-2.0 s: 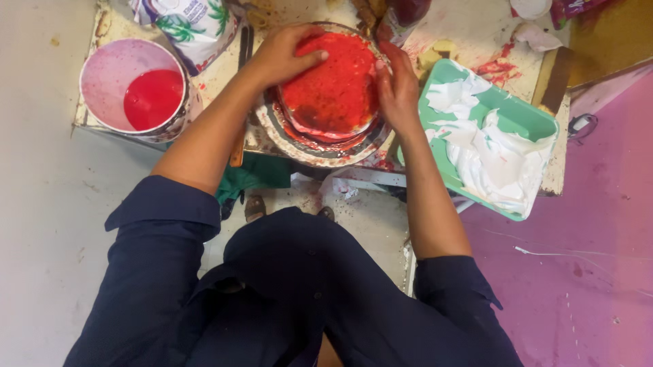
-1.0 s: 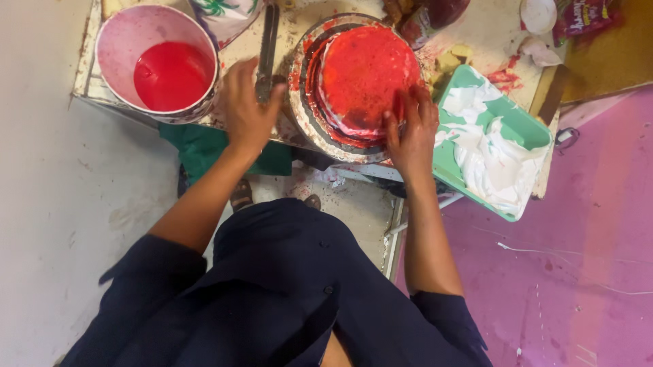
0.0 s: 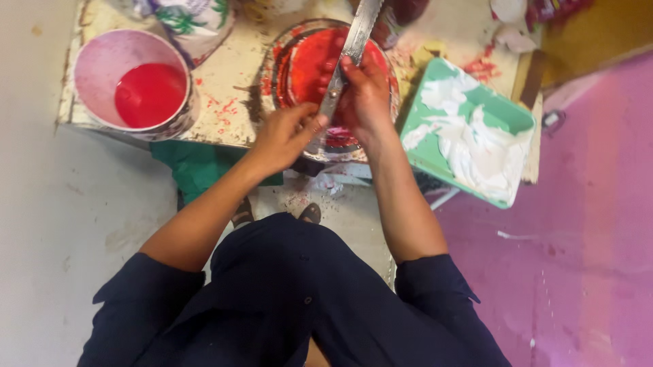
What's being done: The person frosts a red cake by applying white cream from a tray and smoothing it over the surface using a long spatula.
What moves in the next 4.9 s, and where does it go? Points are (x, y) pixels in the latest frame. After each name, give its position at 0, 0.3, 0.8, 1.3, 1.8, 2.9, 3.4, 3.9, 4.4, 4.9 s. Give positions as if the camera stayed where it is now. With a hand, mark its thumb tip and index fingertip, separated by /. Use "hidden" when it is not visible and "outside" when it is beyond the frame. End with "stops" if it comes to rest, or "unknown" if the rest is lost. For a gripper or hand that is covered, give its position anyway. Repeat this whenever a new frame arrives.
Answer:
long knife with wooden handle: (347, 63) (411, 112) (389, 113) (393, 113) (368, 94) (373, 89) (387, 91) (376, 93) (382, 93) (385, 91)
round red cake: (332, 76) (340, 83) (327, 72) (309, 68) (306, 69) (310, 64) (310, 68) stops
round metal cake turntable: (329, 87) (331, 94) (321, 84) (305, 79) stops
left hand: (315, 114)/(316, 111) (263, 89)/(255, 83) (287, 134)/(287, 131) (276, 123)/(278, 124) (275, 134)/(278, 137) (257, 117)/(263, 120) (256, 120)/(262, 121) (259, 121)/(262, 124) (261, 121)/(263, 126) (255, 112)/(261, 117)
right hand: (347, 60)/(341, 51) (411, 137)/(419, 117) (395, 133)/(399, 114) (398, 130)/(400, 110) (366, 123)/(371, 93) (367, 119)/(377, 91) (381, 117)/(392, 90) (370, 122)/(379, 92) (379, 117)/(388, 93) (374, 119)/(385, 87)

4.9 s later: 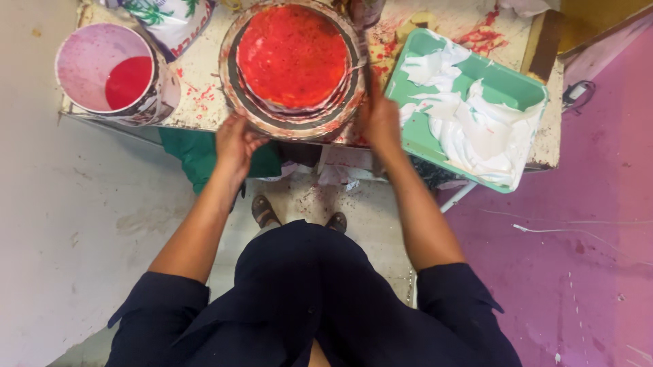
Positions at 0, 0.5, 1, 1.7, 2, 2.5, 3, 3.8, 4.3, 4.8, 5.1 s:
long knife with wooden handle: (368, 73) (352, 83) (380, 68) (260, 112) (208, 21) (247, 41) (241, 19) (245, 20) (242, 20) (232, 24) (246, 21)
round red cake: (292, 57) (294, 58) (298, 46) (298, 46) (290, 30) (312, 34) (313, 31) (307, 17) (308, 20) (295, 29) (305, 26)
round metal cake turntable: (292, 69) (293, 68) (297, 60) (297, 60) (287, 46) (303, 50) (304, 44) (295, 36) (293, 36) (279, 44) (288, 42)
left hand: (239, 108)/(247, 112) (245, 113)/(252, 115) (265, 129)/(261, 125) (192, 57)/(200, 64) (226, 86)/(240, 89) (242, 77)/(261, 78) (230, 64)/(260, 66) (236, 80)/(279, 87) (245, 92)/(280, 88) (209, 81)/(249, 70) (222, 75)/(267, 75)
right hand: (364, 104)/(373, 69) (364, 116)/(367, 82) (375, 94)/(384, 68) (293, 137)/(282, 104) (246, 43)/(224, 11) (255, 49)/(244, 25) (253, 13)/(239, 17) (255, 16)/(244, 16) (250, 14)/(241, 16) (240, 16)/(228, 21) (255, 15)/(246, 17)

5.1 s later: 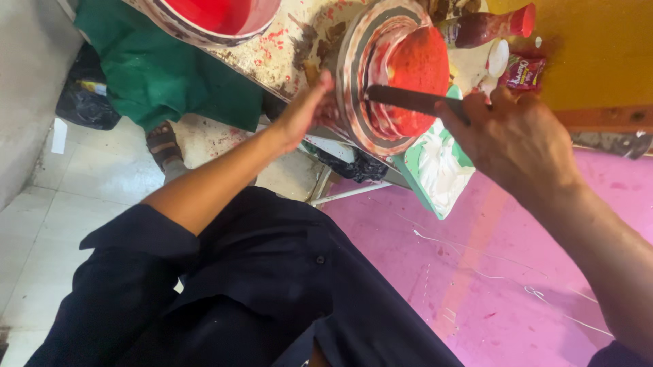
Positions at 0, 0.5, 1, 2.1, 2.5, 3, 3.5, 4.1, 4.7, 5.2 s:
long knife with wooden handle: (447, 107) (443, 115) (457, 96) (424, 143) (442, 111) (421, 91) (441, 94) (412, 117) (429, 80) (436, 108)
round red cake: (414, 80) (411, 77) (409, 74) (412, 55) (396, 43) (387, 42) (395, 53) (393, 50) (395, 55) (394, 56)
round metal cake turntable: (389, 77) (387, 77) (388, 76) (376, 57) (376, 57) (376, 57) (376, 57) (380, 61) stops
left hand: (324, 76)/(348, 92) (320, 71)/(340, 87) (329, 103)/(345, 113) (356, 84)/(341, 57) (430, 90)/(440, 65) (419, 86)/(425, 61) (417, 101)/(425, 81) (418, 89)/(428, 70) (422, 86)/(433, 68) (421, 87)/(433, 69)
right hand: (471, 124)/(447, 100) (462, 140)/(443, 111) (476, 121)/(458, 98) (405, 173)/(418, 152) (419, 152)/(432, 135) (404, 131)/(417, 114) (425, 126)/(436, 109) (398, 154)/(410, 136) (408, 122)/(420, 104) (420, 144)/(429, 123)

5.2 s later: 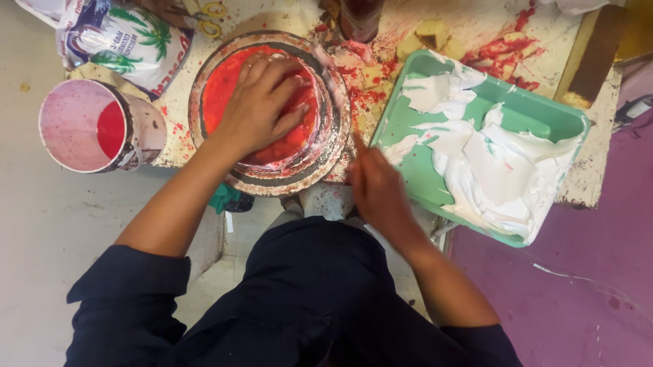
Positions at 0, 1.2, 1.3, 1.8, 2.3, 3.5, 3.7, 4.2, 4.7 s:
long knife with wooden handle: (349, 112) (333, 113) (348, 136) (325, 106) (337, 153) (332, 129) (325, 107) (347, 118) (359, 133)
left hand: (303, 109)/(299, 84) (306, 115)/(306, 91) (299, 127)/(304, 102) (307, 126)/(308, 102) (307, 119)/(307, 93) (310, 126)/(310, 96) (306, 127)/(307, 96) (304, 115)/(301, 93) (305, 130)/(309, 108)
right hand: (354, 166)/(356, 133) (340, 168)/(343, 138) (355, 175)/(357, 146) (336, 160)/(338, 131) (345, 200)/(349, 167) (342, 183)/(344, 151) (335, 165)/(338, 134) (354, 169)/(352, 136) (360, 176)/(359, 157)

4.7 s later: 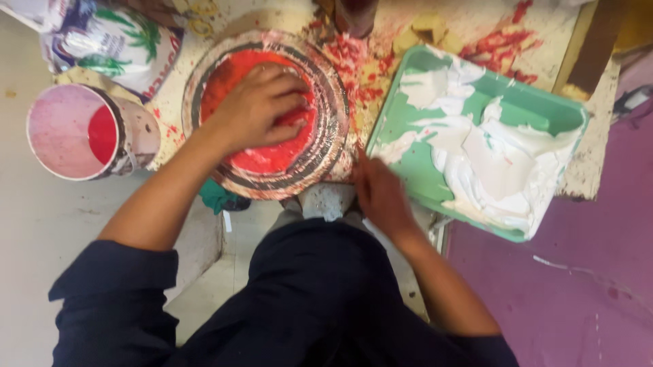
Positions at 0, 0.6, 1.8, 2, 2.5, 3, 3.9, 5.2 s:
long knife with wooden handle: (354, 127) (334, 141) (314, 98) (327, 120) (332, 128) (348, 113) (326, 115) (330, 118)
left hand: (299, 125)/(301, 103) (302, 126)/(302, 103) (305, 118)/(299, 85) (304, 117)/(297, 83) (302, 117)/(300, 89) (295, 128)/(296, 103) (304, 119)/(303, 96) (304, 109)/(300, 88)
right hand: (356, 171)/(355, 151) (343, 195)/(345, 166) (332, 155)/(332, 124) (336, 172)/(338, 144) (346, 173)/(346, 143) (358, 162)/(359, 135) (339, 160)/(338, 132) (348, 167)/(347, 135)

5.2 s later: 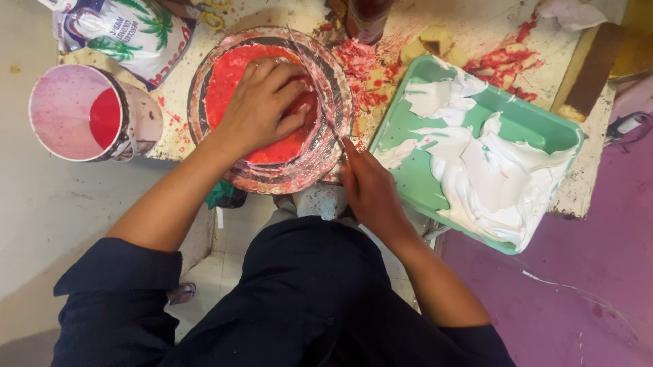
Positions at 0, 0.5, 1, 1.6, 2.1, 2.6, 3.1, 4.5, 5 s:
long knife with wooden handle: (330, 120) (358, 112) (367, 122) (344, 100) (356, 154) (252, 119) (323, 129) (345, 118) (353, 125)
round red cake: (261, 103) (262, 103) (259, 98) (262, 79) (262, 79) (262, 79) (262, 79) (274, 76) (265, 83)
round metal cake turntable: (270, 110) (270, 110) (270, 106) (266, 92) (266, 92) (266, 92) (266, 92) (275, 91) (265, 99)
left hand: (306, 109)/(303, 89) (306, 113)/(301, 88) (299, 118)/(298, 98) (359, 180)/(357, 179) (322, 233)/(318, 241) (232, 218)/(221, 187) (288, 204)/(284, 180) (257, 177)/(262, 166) (268, 178)/(276, 171)
right hand: (344, 169)/(345, 137) (367, 161)/(367, 131) (369, 160)/(373, 133) (346, 138)/(339, 144) (405, 51)/(395, 66) (369, 51)/(366, 51) (388, 22)/(366, 31) (355, 138)/(356, 115) (370, 148)/(366, 124)

